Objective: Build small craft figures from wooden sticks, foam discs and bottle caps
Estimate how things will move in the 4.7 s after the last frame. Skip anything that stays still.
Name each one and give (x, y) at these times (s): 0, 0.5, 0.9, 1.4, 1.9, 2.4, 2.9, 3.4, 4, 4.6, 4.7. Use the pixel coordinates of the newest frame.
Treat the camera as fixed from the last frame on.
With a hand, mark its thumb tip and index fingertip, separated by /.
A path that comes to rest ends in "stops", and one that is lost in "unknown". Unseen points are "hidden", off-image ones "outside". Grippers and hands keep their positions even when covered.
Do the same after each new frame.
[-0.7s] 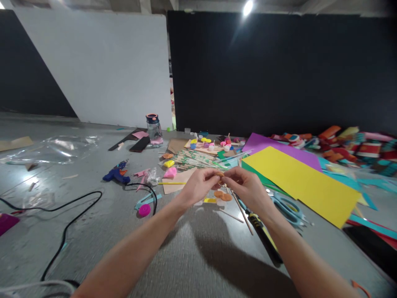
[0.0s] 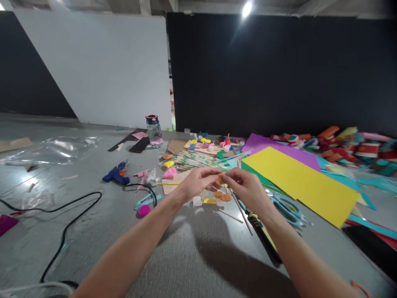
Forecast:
left hand: (220, 177)/(227, 177) (221, 180)/(227, 172) (221, 178)/(225, 176) (220, 179)/(224, 179) (222, 178)/(223, 178) (221, 180)/(223, 183) (219, 174)/(219, 179) stops

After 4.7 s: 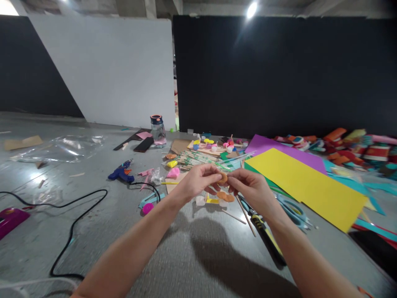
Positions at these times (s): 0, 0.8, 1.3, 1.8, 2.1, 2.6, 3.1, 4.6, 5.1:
small orange foam disc: (223, 177) (219, 175) (199, 187) (203, 195) (202, 197) stops
craft figure of yellow sticks, orange discs and caps: (218, 199) (218, 199) (218, 199) (205, 194) (203, 194) (201, 195) (199, 194) (204, 195) (204, 196)
left hand: (223, 176)/(223, 178) (221, 172)/(222, 174) (202, 185)/(201, 187) (205, 193)/(204, 196) (205, 194)/(204, 199) stops
right hand: (227, 177)/(224, 181) (224, 182)/(216, 164) (216, 196)/(211, 189) (209, 198)/(210, 201) (211, 197)/(209, 202) (211, 198)/(209, 200) (206, 198)/(209, 200) (210, 199)/(211, 202) (210, 199)/(211, 203)

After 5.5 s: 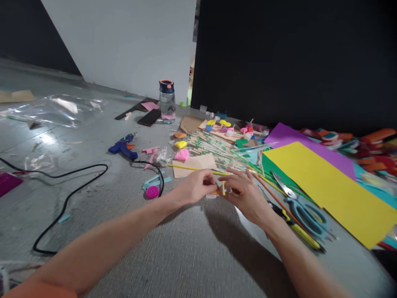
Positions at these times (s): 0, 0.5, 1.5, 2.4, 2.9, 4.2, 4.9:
small orange foam disc: (216, 191) (216, 192) (216, 191) (213, 189) (212, 190) (211, 187) (210, 181)
left hand: (217, 188)/(214, 188) (217, 188)/(216, 188) (219, 191)/(217, 186) (217, 196)/(221, 191) (216, 196)/(220, 191) (211, 199)/(211, 191) (211, 197)/(217, 178)

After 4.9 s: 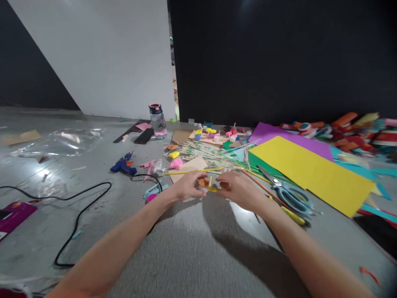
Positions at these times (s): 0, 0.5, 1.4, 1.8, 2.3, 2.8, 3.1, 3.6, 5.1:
small orange foam disc: (203, 182) (204, 181) (213, 180) (212, 181) (210, 182) (211, 180) (211, 182) (215, 198) (213, 196)
craft figure of yellow sticks, orange discs and caps: (212, 186) (214, 187) (211, 206) (209, 206) (207, 207) (205, 204) (207, 205) (210, 216) (209, 214)
white bottle cap: hidden hidden hidden hidden hidden (221, 182) (212, 180) (198, 177) (198, 177)
left hand: (205, 196)/(209, 179) (205, 193)/(205, 186) (208, 180)/(211, 182) (204, 181)/(208, 184) (204, 182)/(207, 183) (201, 181)/(205, 179) (202, 182)/(209, 179) (211, 201)/(211, 193) (212, 202)/(211, 194)
right hand: (218, 189)/(219, 189) (222, 184)/(217, 181) (216, 188)/(213, 184) (214, 189)/(210, 184) (215, 190)/(211, 190) (218, 189)/(215, 181) (222, 181)/(220, 173) (215, 198)/(216, 197) (218, 198)/(222, 208)

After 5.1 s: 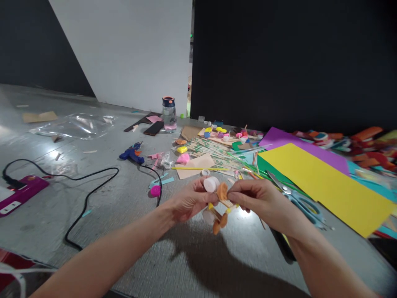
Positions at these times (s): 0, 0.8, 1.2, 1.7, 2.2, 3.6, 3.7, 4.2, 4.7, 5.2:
small orange foam disc: (222, 192) (221, 193) (222, 193) (219, 190) (218, 192) (215, 190) stops
craft figure of yellow sticks, orange discs and caps: (216, 209) (217, 210) (218, 211) (213, 209) (210, 214) (208, 211) stops
left hand: (221, 198)/(219, 190) (221, 200)/(218, 190) (220, 200)/(218, 192) (219, 192)/(222, 191) (217, 193)/(214, 186) (210, 198)/(214, 196) (212, 201)/(215, 197) (214, 199)/(213, 190) (213, 198)/(214, 192) (213, 198)/(213, 188)
right hand: (227, 195)/(230, 206) (230, 197)/(233, 206) (228, 199)/(232, 210) (224, 188)/(224, 194) (220, 192)/(223, 198) (214, 192)/(219, 202) (214, 194)/(218, 201) (214, 200)/(219, 200) (215, 197)/(220, 202) (218, 195)/(222, 203)

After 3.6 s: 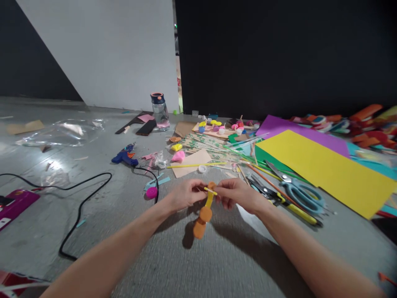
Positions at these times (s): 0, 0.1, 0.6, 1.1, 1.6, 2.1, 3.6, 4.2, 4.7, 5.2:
craft figure of yellow sticks, orange discs and caps: (206, 209) (206, 209) (206, 208) (208, 207) (209, 209) (210, 211) (226, 211) (220, 191) stops
left hand: (207, 196)/(212, 193) (209, 199)/(213, 193) (212, 196)/(210, 187) (211, 195)/(211, 189) (210, 195)/(209, 185) (211, 187)/(212, 187) (210, 204)/(216, 194) (214, 203)/(212, 187) (213, 197)/(213, 199) (213, 196)/(214, 196)
right hand: (210, 190)/(217, 198) (210, 191)/(216, 198) (211, 197)/(216, 197) (212, 194)/(218, 199) (215, 191)/(220, 200) (212, 187)/(219, 198) (217, 201)/(217, 202) (217, 196)/(217, 199) stops

